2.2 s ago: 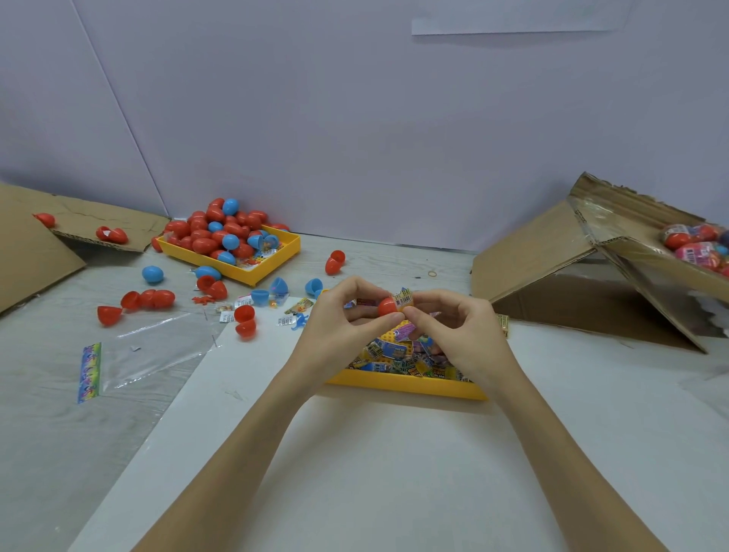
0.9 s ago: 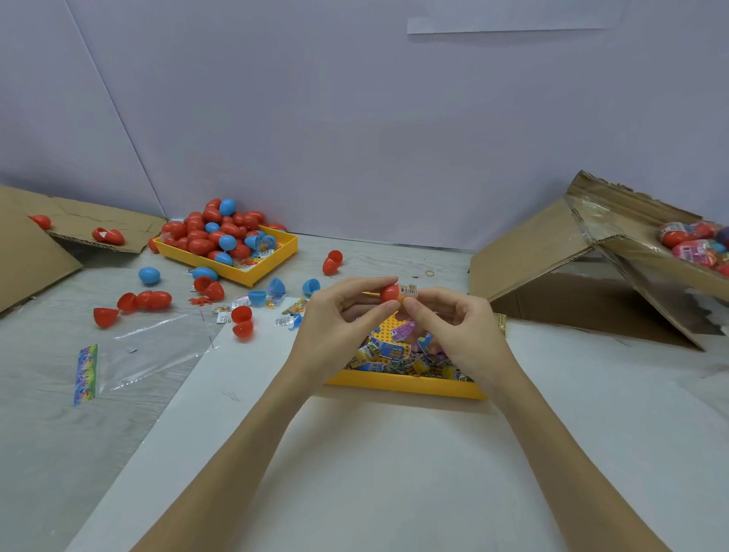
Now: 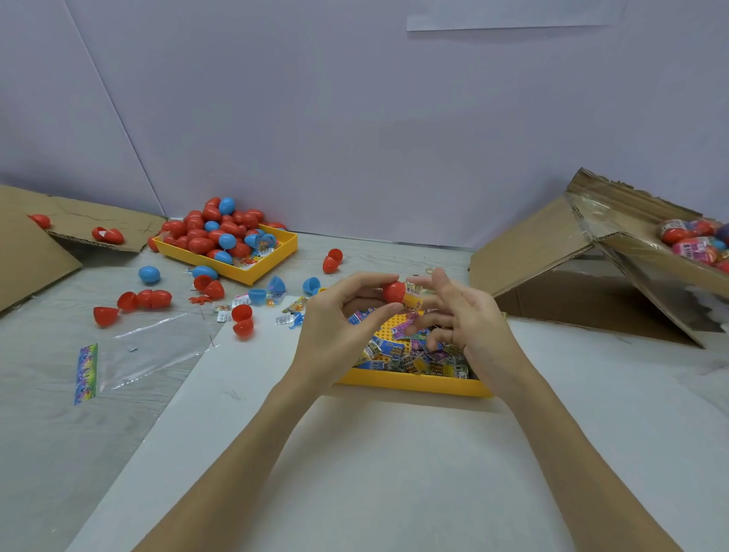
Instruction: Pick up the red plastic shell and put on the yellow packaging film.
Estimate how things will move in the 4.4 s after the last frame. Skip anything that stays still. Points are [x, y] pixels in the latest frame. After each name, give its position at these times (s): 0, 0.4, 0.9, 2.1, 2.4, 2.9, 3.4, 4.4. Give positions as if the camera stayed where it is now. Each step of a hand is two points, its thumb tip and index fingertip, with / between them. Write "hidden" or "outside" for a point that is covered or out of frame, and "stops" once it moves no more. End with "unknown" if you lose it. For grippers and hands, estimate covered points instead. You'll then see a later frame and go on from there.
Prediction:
red plastic egg shell: [394, 293] [395, 300] [391, 301] [404, 298] [405, 300] [410, 302] [391, 304] [397, 301]
yellow packaging film: [412, 290] [413, 295] [406, 295] [417, 309] [417, 312] [410, 307] [398, 305] [399, 301]
left hand: [401, 305]/[395, 272] [401, 315]/[398, 262] [398, 312]/[393, 278] [413, 309]/[411, 269] [404, 309]/[408, 268] [410, 307]/[417, 273] [401, 316]/[405, 283] [412, 313]/[395, 270]
right hand: [433, 270]/[404, 282] [409, 297]/[401, 291] [412, 297]/[397, 303] [417, 290]/[396, 305] [416, 291]/[397, 308] [419, 284]/[394, 307] [412, 300]/[401, 298] [416, 295]/[408, 288]

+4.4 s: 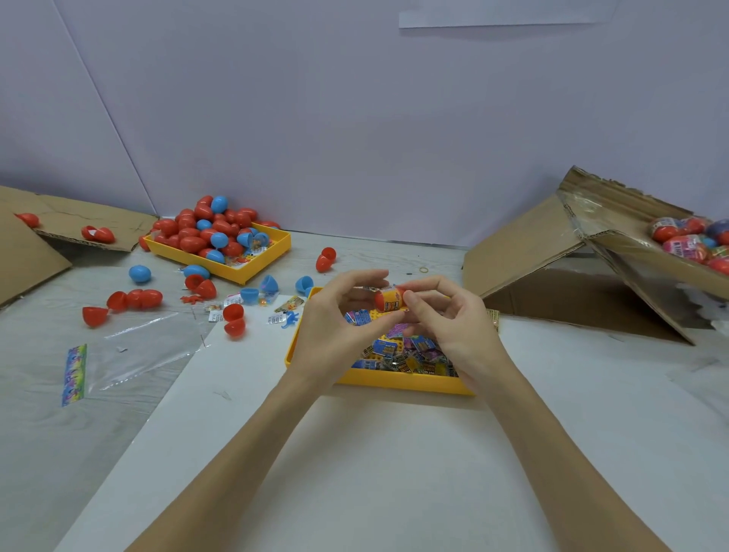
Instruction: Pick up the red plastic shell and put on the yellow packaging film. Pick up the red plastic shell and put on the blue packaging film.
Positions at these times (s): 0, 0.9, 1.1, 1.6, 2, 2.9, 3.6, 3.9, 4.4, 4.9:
red plastic egg shell: [388, 299] [390, 303] [396, 302] [393, 301] [386, 299] [659, 200] [646, 218] stops
yellow packaging film: [391, 299] [395, 301] [401, 301] [398, 300] [393, 298] [662, 193] [649, 214] stops
left hand: [404, 311]/[387, 269] [399, 313]/[394, 270] [399, 312]/[388, 270] [396, 306]/[391, 282] [389, 309]/[393, 280] [356, 280]/[358, 275] [270, 243]/[255, 238] [254, 243]/[257, 225] [290, 252]/[285, 247] [388, 318]/[390, 284]
right hand: [408, 293]/[400, 286] [404, 287]/[395, 285] [401, 297]/[397, 284] [409, 295]/[399, 285] [403, 292]/[394, 290] [574, 199]/[528, 183] [415, 301]/[404, 323] [418, 301]/[406, 321] [417, 301]/[406, 321] [389, 325]/[390, 279]

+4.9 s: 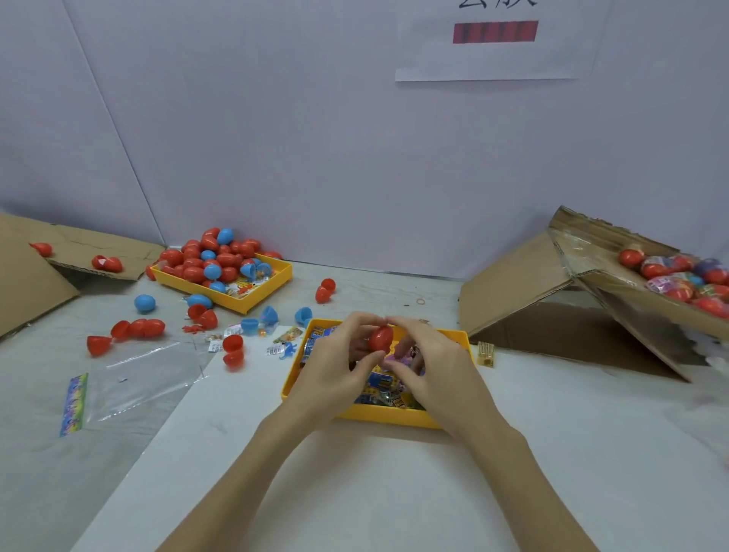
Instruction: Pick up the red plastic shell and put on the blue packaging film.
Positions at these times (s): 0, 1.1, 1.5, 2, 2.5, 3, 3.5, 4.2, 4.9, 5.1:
red plastic egg shell: [382, 338] [385, 342] [385, 338] [359, 326] [352, 317] [349, 314] [374, 336] [376, 335] [372, 332] [372, 331]
blue packaging film: hidden hidden hidden hidden [380, 362] [391, 353] [395, 336] [390, 328] stops
left hand: [383, 352]/[385, 318] [380, 336]/[382, 332] [377, 325]/[381, 322] [351, 307]/[365, 314] [362, 317]/[357, 301] [354, 313]/[351, 303] [375, 329]/[381, 318] stops
right hand: [384, 359]/[385, 314] [374, 359]/[381, 329] [383, 344]/[382, 330] [369, 375]/[376, 368] [387, 359]/[385, 348] [399, 351]/[398, 351] [406, 327]/[396, 339] [394, 335]/[398, 323] stops

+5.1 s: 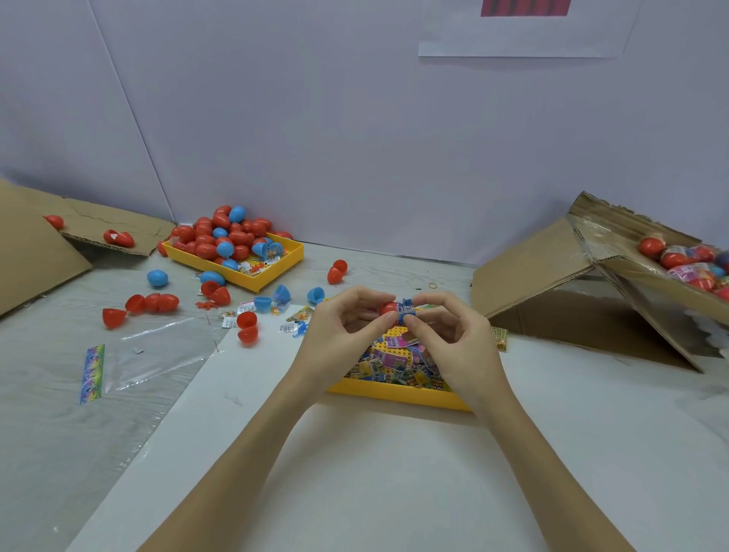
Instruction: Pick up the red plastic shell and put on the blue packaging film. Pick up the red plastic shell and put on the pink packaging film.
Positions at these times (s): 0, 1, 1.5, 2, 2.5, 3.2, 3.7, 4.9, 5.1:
red plastic egg shell: [390, 311] [395, 317] [396, 309] [406, 313] [406, 314] [413, 318] [419, 299] hidden hidden
blue packaging film: [406, 308] [410, 310] [410, 313] [415, 327] [418, 329] [418, 327] [419, 300] hidden hidden
left hand: [396, 312]/[394, 296] [399, 311]/[397, 297] [403, 319]/[398, 292] [408, 319]/[409, 292] [411, 322]/[406, 295] [407, 317]/[406, 295] [383, 293]/[383, 262] [252, 245]/[246, 250] [252, 251]/[243, 260]
right hand: [407, 316]/[410, 302] [417, 311]/[416, 306] [412, 311]/[409, 307] [417, 295]/[391, 322] [420, 303]/[396, 312] [423, 302]/[398, 301] [430, 296]/[414, 295] [417, 323]/[407, 345] [416, 322]/[408, 343]

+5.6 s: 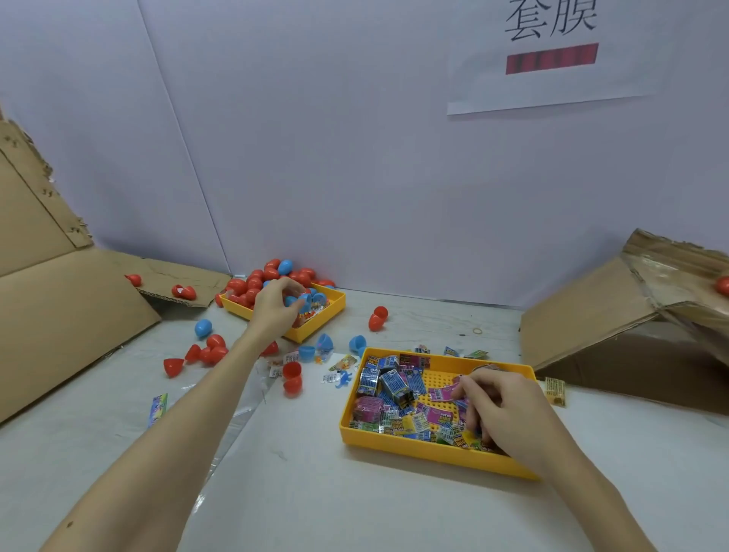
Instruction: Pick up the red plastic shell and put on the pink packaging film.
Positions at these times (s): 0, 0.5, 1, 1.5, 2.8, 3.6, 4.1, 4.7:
red plastic egg shell: hidden hidden hidden [460, 369] [445, 364] [416, 360] [412, 356] [401, 364]
pink packaging film: hidden hidden hidden hidden hidden [434, 414] [442, 399] [448, 386]
left hand: [299, 298]/[300, 291] [290, 302]/[294, 291] [298, 298]/[305, 292] [456, 355]/[466, 340] [436, 356]/[448, 351] [430, 353]/[429, 339] [415, 347]/[417, 341] [442, 355]/[424, 345]
right hand: [464, 375]/[454, 398] [461, 376]/[453, 400] [462, 376]/[454, 401] [450, 387]/[456, 334] [444, 387]/[449, 342] [427, 409]/[439, 396] [441, 405]/[443, 389] [456, 376]/[448, 377]

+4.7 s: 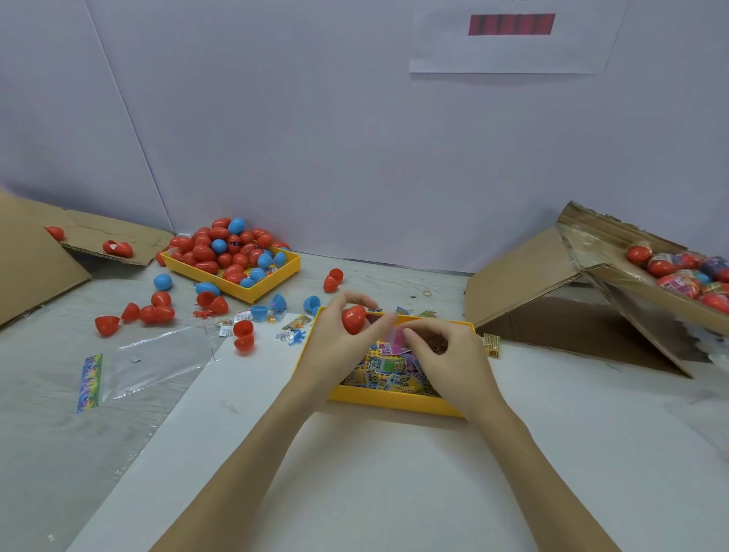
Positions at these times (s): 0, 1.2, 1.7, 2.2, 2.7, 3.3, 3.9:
red plastic egg shell: [354, 319] [379, 320] [392, 322] [388, 318] stops
pink packaging film: [398, 339] [412, 326] [408, 323] [404, 313] stops
left hand: [393, 309]/[377, 301] [392, 326]/[388, 307] [398, 326]/[392, 311] [398, 321]/[397, 304] [397, 320]/[393, 300] stops
right hand: [406, 330]/[398, 331] [420, 316]/[418, 320] [413, 318]/[410, 319] [413, 320]/[411, 310] [405, 327]/[406, 315] [408, 322]/[409, 308] [409, 320]/[409, 302]

